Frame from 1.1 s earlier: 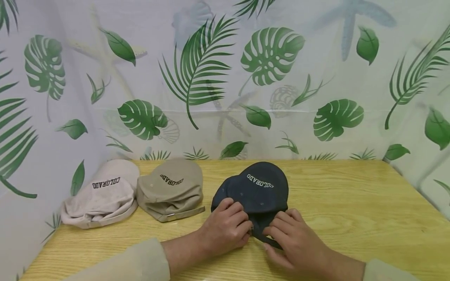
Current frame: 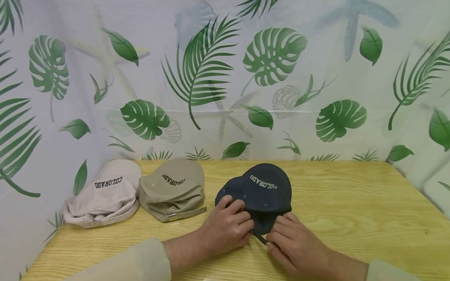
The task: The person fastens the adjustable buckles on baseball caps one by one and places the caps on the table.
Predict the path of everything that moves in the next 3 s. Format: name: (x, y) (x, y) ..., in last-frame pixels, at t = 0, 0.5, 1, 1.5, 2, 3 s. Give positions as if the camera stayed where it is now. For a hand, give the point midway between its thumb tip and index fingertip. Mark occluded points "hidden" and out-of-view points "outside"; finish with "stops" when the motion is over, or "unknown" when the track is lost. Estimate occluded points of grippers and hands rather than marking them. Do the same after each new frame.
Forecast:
right hand: (269, 235) (271, 234) (272, 225) (265, 231) (263, 228) unknown

